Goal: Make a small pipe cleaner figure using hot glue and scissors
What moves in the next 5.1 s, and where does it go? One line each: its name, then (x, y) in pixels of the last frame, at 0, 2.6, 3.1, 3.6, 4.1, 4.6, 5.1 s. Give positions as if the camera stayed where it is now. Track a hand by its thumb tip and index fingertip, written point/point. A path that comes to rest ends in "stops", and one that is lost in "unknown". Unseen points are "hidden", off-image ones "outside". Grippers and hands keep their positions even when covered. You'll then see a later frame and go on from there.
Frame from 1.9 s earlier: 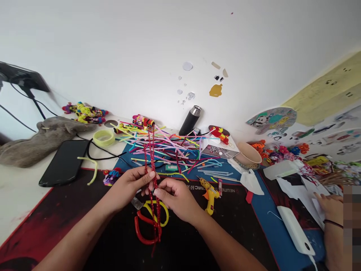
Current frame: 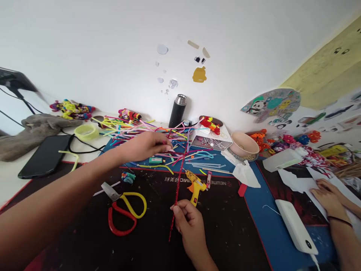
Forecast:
red glitter pipe cleaner: (178, 188) (142, 166) (131, 144) (148, 150) (123, 155) (131, 168) (148, 170)
right hand: (174, 203)/(171, 212) (140, 192)/(140, 198) (131, 170)/(131, 176) (147, 165)/(146, 171) (132, 182)/(134, 187) (130, 182)/(132, 186) (142, 167)/(142, 177)

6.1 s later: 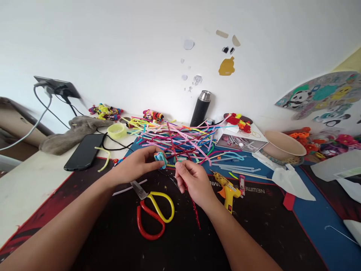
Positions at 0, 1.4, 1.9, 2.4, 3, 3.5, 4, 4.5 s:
red glitter pipe cleaner: (183, 178) (192, 196) (196, 201) (197, 202) (197, 204) (197, 205) (198, 207) (200, 213)
left hand: (169, 163)/(165, 160) (166, 154)/(167, 158) (169, 154)/(160, 165) (171, 160)/(166, 163) (167, 153)/(163, 161) stops
right hand: (175, 161)/(177, 177) (165, 170)/(165, 173) (172, 164)/(173, 170) (174, 162)/(173, 169) (174, 162)/(173, 169) (175, 162)/(172, 169) (174, 164)/(172, 170) (172, 166)/(170, 171)

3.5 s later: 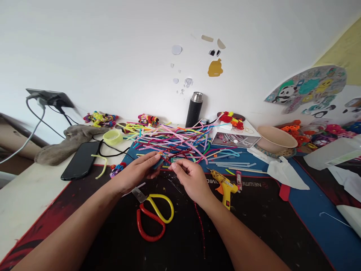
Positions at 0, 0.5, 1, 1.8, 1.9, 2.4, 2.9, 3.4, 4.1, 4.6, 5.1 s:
red glitter pipe cleaner: (195, 203) (196, 205) (199, 211) (197, 207) (197, 207) (198, 210) (199, 202) (196, 203) (197, 204) (191, 209) (188, 203)
small teal pipe cleaner figure: (160, 160) (160, 161) (161, 162) (163, 164) (163, 164) (164, 168) (160, 165) (159, 178) stops
right hand: (171, 163)/(169, 170) (170, 165)/(169, 171) (168, 167)/(167, 172) (170, 164)/(171, 173) (169, 164)/(171, 173) (169, 165)/(173, 176) (176, 157)/(176, 167) (174, 158)/(174, 168) (171, 161)/(171, 171) (165, 168)/(162, 178) (166, 168)/(163, 177)

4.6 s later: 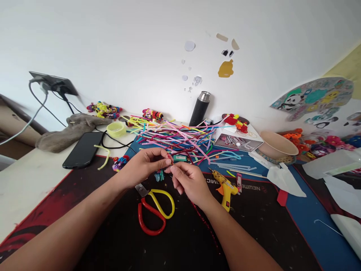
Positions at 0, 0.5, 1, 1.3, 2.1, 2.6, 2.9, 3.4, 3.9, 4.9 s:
red glitter pipe cleaner: (195, 206) (192, 201) (183, 194) (183, 197) (186, 212) (187, 230) (182, 254) (177, 237) (177, 231) (173, 194)
yellow hot glue gun: (226, 187) (226, 187) (226, 187) (226, 187) (225, 187) (225, 187) (212, 173) (193, 157) (189, 157) (196, 149)
left hand: (176, 161)/(170, 164) (173, 157)/(167, 160) (166, 150)/(160, 153) (168, 155)/(161, 158) (173, 163)/(166, 167) (181, 177)/(171, 177) (191, 197)/(180, 193) (181, 183)/(177, 183) (181, 183)/(178, 184) (166, 148)/(159, 153)
right hand: (170, 164)/(166, 174) (171, 164)/(166, 173) (184, 165)/(181, 174) (223, 181)/(223, 194) (225, 201)/(229, 199) (223, 200)/(231, 202) (210, 188)/(218, 188) (188, 171)/(198, 174) (186, 170)/(187, 166) (192, 160)/(187, 157)

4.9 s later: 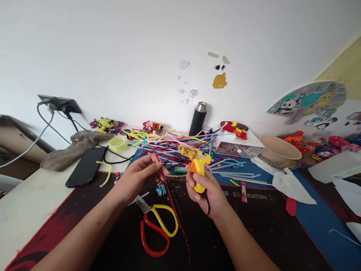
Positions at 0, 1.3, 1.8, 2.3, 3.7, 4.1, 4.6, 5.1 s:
red glitter pipe cleaner: (175, 211) (171, 219) (168, 220) stops
yellow hot glue gun: (197, 161) (194, 174) stops
left hand: (167, 163)/(160, 168) (172, 171)/(166, 171) stops
right hand: (193, 173)/(188, 170) (190, 174)/(184, 191) (189, 175)/(184, 193) (189, 175)/(184, 192) (187, 177)/(184, 195) (186, 177)/(184, 196) stops

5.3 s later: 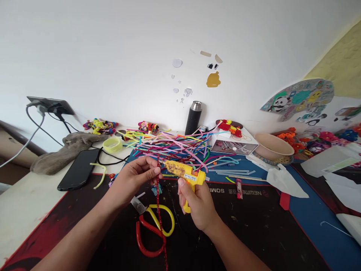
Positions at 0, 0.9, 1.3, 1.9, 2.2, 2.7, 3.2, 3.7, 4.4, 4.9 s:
red glitter pipe cleaner: (160, 218) (157, 220) (157, 220) (151, 219) stops

